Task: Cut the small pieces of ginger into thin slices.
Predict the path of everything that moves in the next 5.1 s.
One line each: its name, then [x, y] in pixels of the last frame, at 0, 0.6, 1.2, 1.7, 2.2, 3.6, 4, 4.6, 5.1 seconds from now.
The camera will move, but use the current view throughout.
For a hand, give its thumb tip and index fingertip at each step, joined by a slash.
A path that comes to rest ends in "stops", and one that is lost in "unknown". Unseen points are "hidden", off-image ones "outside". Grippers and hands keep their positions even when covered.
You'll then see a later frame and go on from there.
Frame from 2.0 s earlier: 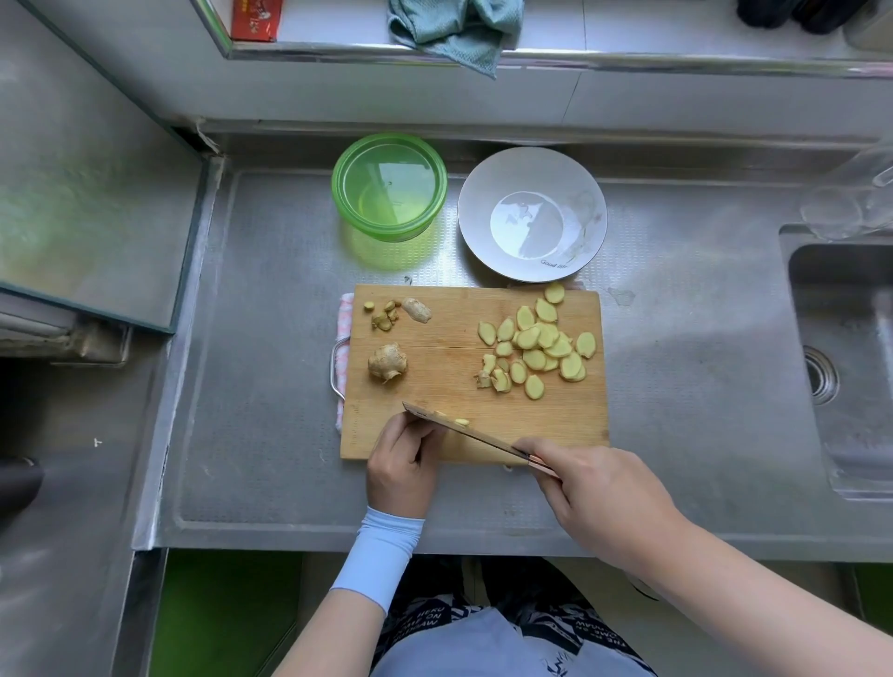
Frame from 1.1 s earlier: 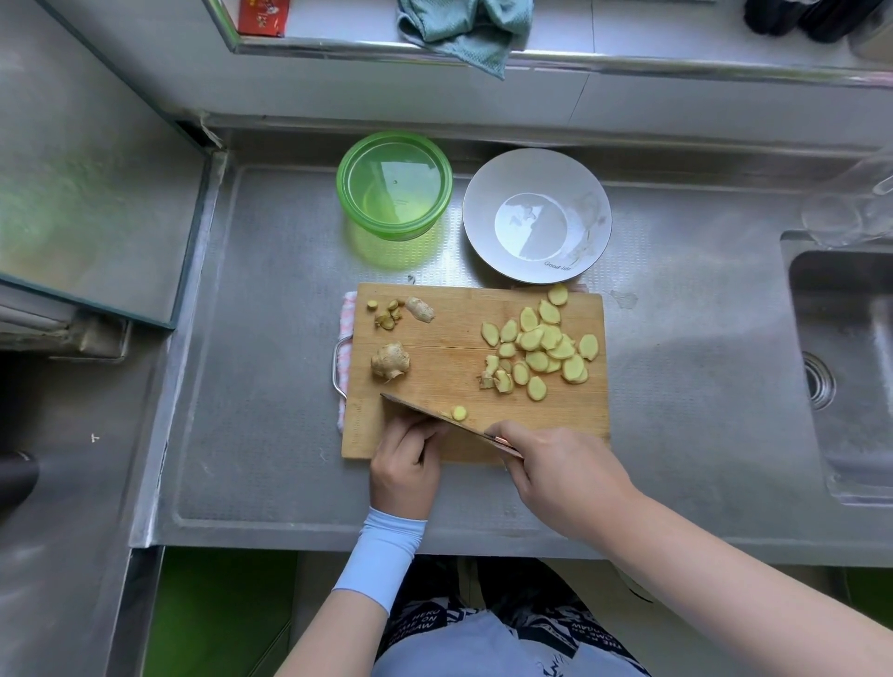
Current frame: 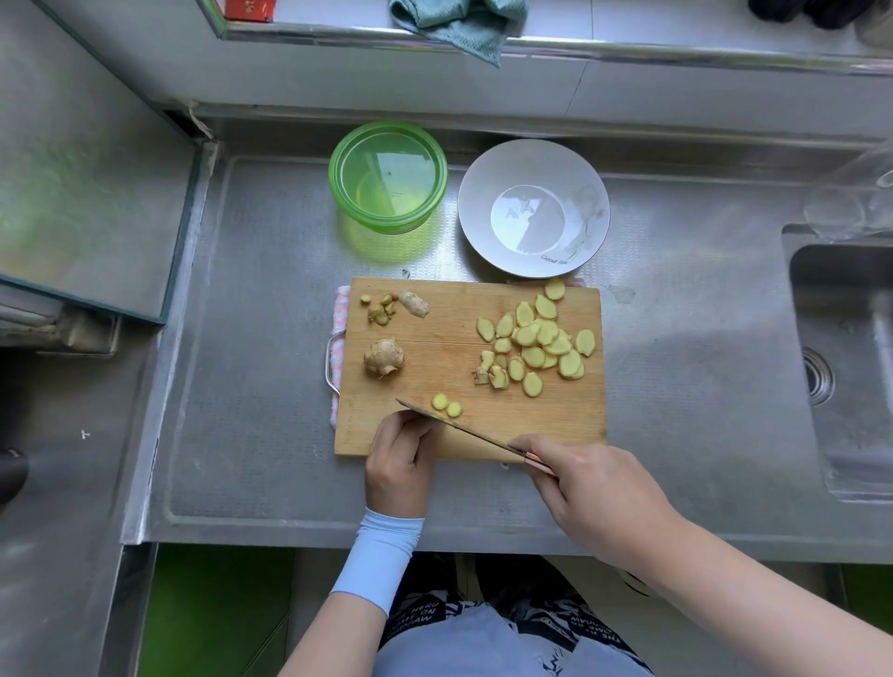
steel cleaver: [479, 434] [479, 437] [469, 431] [459, 420] [481, 387] [479, 299] [487, 309] [477, 333] [516, 318]
small bunch of round ginger slices: [446, 405] [446, 405] [446, 405] [446, 405] [446, 405] [446, 405] [446, 405] [446, 405] [485, 381]
left hand: [428, 419]/[428, 419] [428, 417]/[428, 420] [429, 417]/[431, 417] [424, 420]/[429, 421] [430, 418]/[429, 405] [422, 300]/[417, 293] [396, 286]/[405, 278] [419, 409]/[428, 379] [483, 399]/[491, 387]
right hand: [528, 464]/[508, 446] [525, 464]/[505, 444] [513, 455]/[496, 438] [502, 445]/[487, 432] [522, 431]/[513, 396] [505, 330]/[499, 309] [514, 340]/[509, 316] [505, 364]/[500, 344] [548, 356]/[538, 338]

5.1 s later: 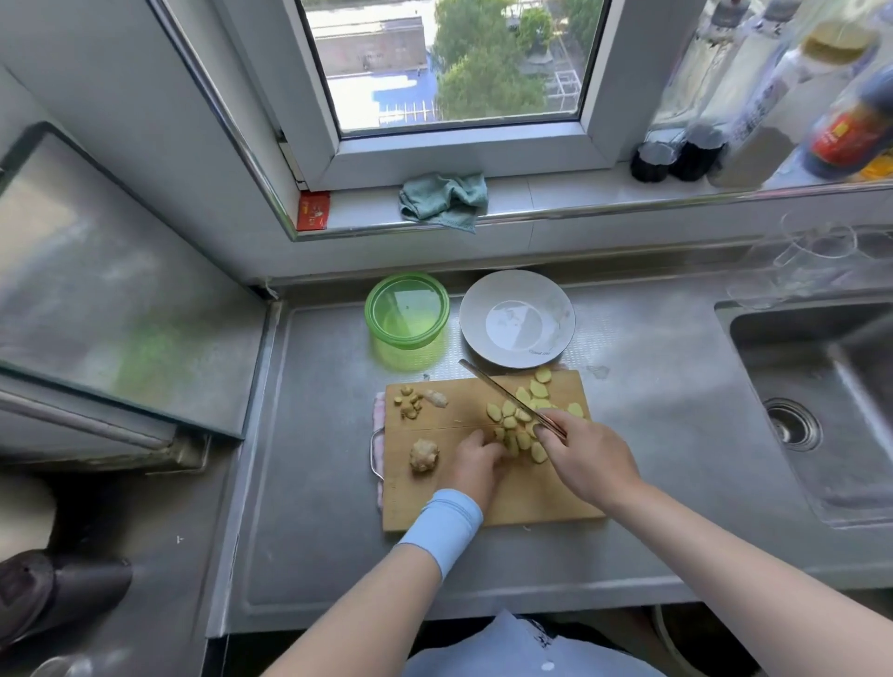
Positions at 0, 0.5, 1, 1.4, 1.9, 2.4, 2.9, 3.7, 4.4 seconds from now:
steel cleaver: [513, 399] [482, 416] [467, 433] [467, 440] [463, 453] [460, 458] [469, 446] [465, 463] [460, 456]
large ginger knob: [424, 455] [423, 460] [435, 461] [429, 460] [438, 465] [441, 466] [433, 455] [433, 467] [422, 458]
left hand: [500, 470]/[506, 459] [422, 478]/[431, 455] [426, 458]/[427, 458] [403, 470]/[432, 445] [434, 476]/[431, 463] [438, 473]/[441, 467] [437, 463]/[431, 443] [434, 468]/[431, 449] [412, 458]/[415, 442]
right hand: [541, 424]/[534, 412] [509, 436]/[502, 434] [492, 453]/[496, 460] [490, 457]/[486, 461] [485, 469]/[491, 480] [490, 478]/[480, 464] [495, 469]/[497, 481] [493, 486]/[499, 500] [490, 478]/[503, 494]

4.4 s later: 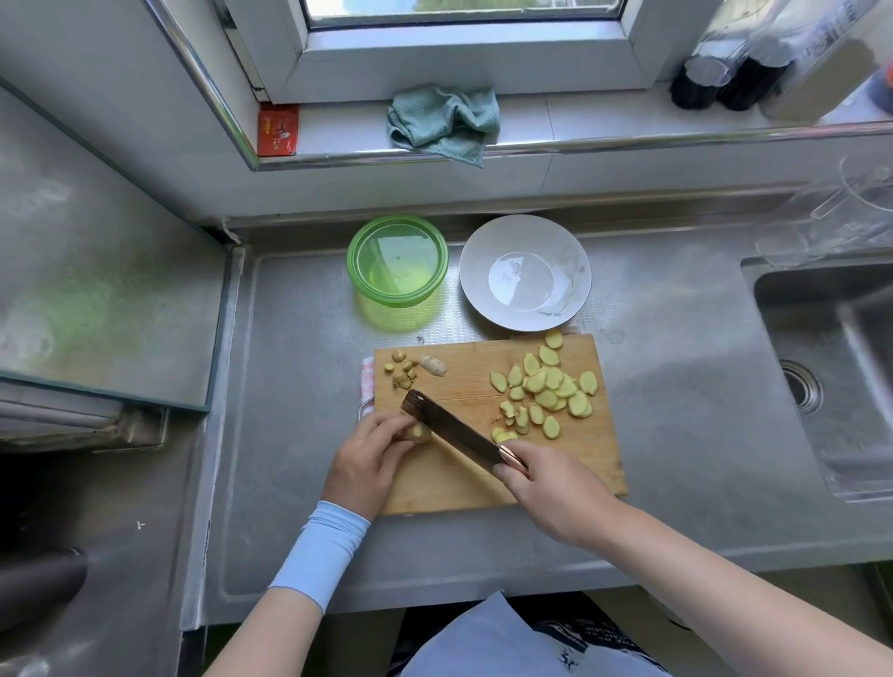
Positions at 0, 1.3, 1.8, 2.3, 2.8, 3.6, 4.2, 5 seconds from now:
steel cleaver: [465, 437] [454, 458] [449, 452] [444, 445] [435, 441] [453, 433] [463, 420] [461, 428]
large ginger knob: [417, 433] [414, 444] [414, 444] [416, 442] [421, 445] [439, 447] [437, 447] hidden
left hand: [408, 436]/[410, 418] [410, 447]/[420, 440] [417, 446]/[424, 435] [414, 446]/[419, 437] [415, 449]/[420, 439] [432, 446]/[442, 439] [439, 450]/[437, 445] [444, 413]/[441, 398]
right hand: [499, 462]/[515, 480] [492, 489]/[474, 469] [490, 477]/[477, 461] [488, 468]/[483, 463] [478, 462]/[479, 462] [487, 456]/[483, 456] [494, 444]/[482, 429] [512, 457]/[490, 415]

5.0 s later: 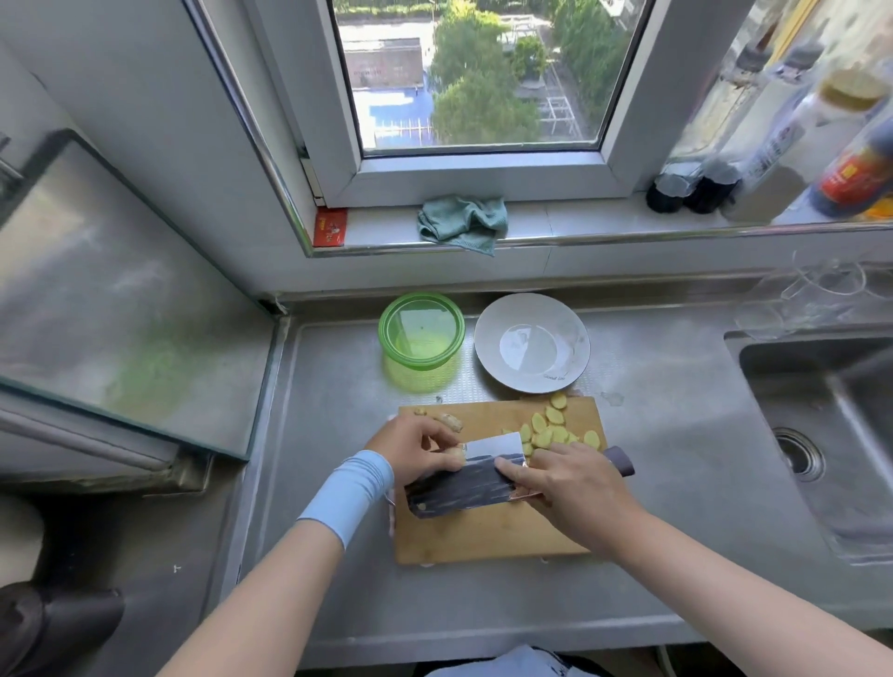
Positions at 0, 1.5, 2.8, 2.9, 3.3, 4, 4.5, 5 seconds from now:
steel cleaver: [477, 476] [508, 445] [479, 491] [479, 494] [474, 501] [484, 489] [464, 500] [461, 505]
ginger end piece with skin: [452, 456] hidden [467, 415] stops
left hand: [462, 462]/[459, 449] [470, 506]/[454, 479] [467, 514]/[463, 505] [463, 515]/[466, 509] [453, 500]/[469, 501] [466, 509]/[467, 507] [446, 520]/[458, 513] [435, 542]/[454, 519]
right hand: [523, 505]/[503, 464] [537, 478]/[537, 492] [514, 512]/[494, 486] [514, 513]/[494, 485] [518, 527]/[498, 501] [520, 514]/[502, 488] [506, 524]/[484, 496] [507, 529]/[487, 501]

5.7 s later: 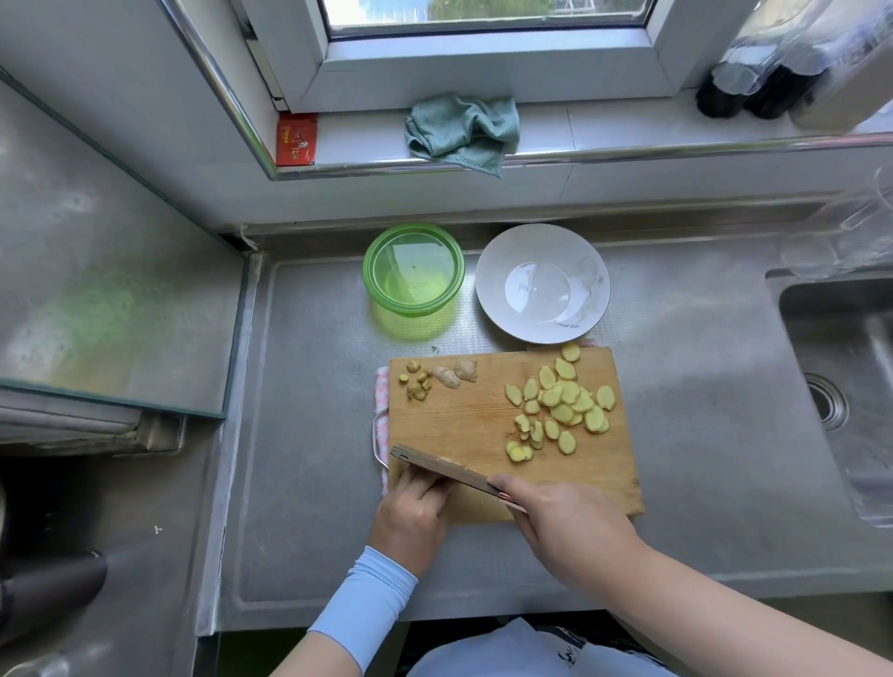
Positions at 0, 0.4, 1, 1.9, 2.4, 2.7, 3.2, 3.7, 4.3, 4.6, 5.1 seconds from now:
steel cleaver: [459, 475] [458, 473] [449, 461] [470, 480] [468, 478] [467, 478] [471, 474] [465, 448] [509, 396] [514, 378] [493, 378]
bunch of small ginger trimmings: hidden hidden hidden hidden hidden hidden hidden hidden [458, 442] [459, 441] [410, 375]
left hand: [434, 493]/[453, 480] [440, 487]/[453, 480] [447, 476]/[449, 483] [444, 482]/[449, 479] [435, 488]/[452, 477] [438, 488]/[451, 478] [444, 483]/[453, 479] [448, 480]/[451, 481] [431, 423]/[436, 421] [469, 430]/[453, 423] [405, 386]/[401, 371]
right hand: [511, 499]/[488, 469] [511, 497]/[488, 469] [498, 483]/[479, 463] [519, 504]/[497, 474] [519, 501]/[498, 474] [517, 496]/[495, 471] [519, 498]/[500, 476] [506, 470]/[505, 471] [544, 426]/[529, 397] [544, 408]/[528, 393] [523, 409]/[512, 412]

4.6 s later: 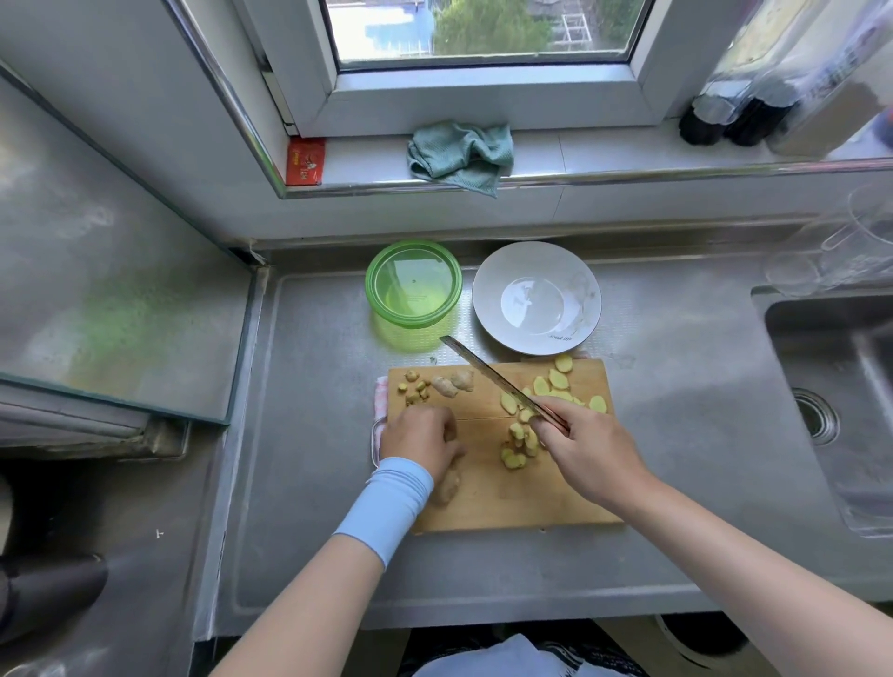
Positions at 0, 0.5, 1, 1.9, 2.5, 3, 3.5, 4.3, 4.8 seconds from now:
steel cleaver: [508, 385] [487, 386] [473, 400] [460, 469] [463, 477] [464, 476] [465, 476] [467, 484] [473, 482]
large ginger knob: [448, 484] [448, 484] [448, 484] [439, 468] [444, 467] [444, 465] [446, 466] [445, 470] [447, 473]
bunch of small ginger trimmings: [455, 448] [409, 383] stops
left hand: [464, 437]/[449, 431] [404, 394]/[400, 379] [396, 419]/[401, 416] [443, 482]/[446, 481] stops
right hand: [536, 415]/[521, 400] [517, 415]/[505, 418] [508, 429]/[510, 446] [497, 489]/[480, 459] [508, 512]/[490, 476] [511, 507]/[491, 477] [510, 507]/[493, 487] [512, 519]/[495, 490] [520, 510]/[500, 486]

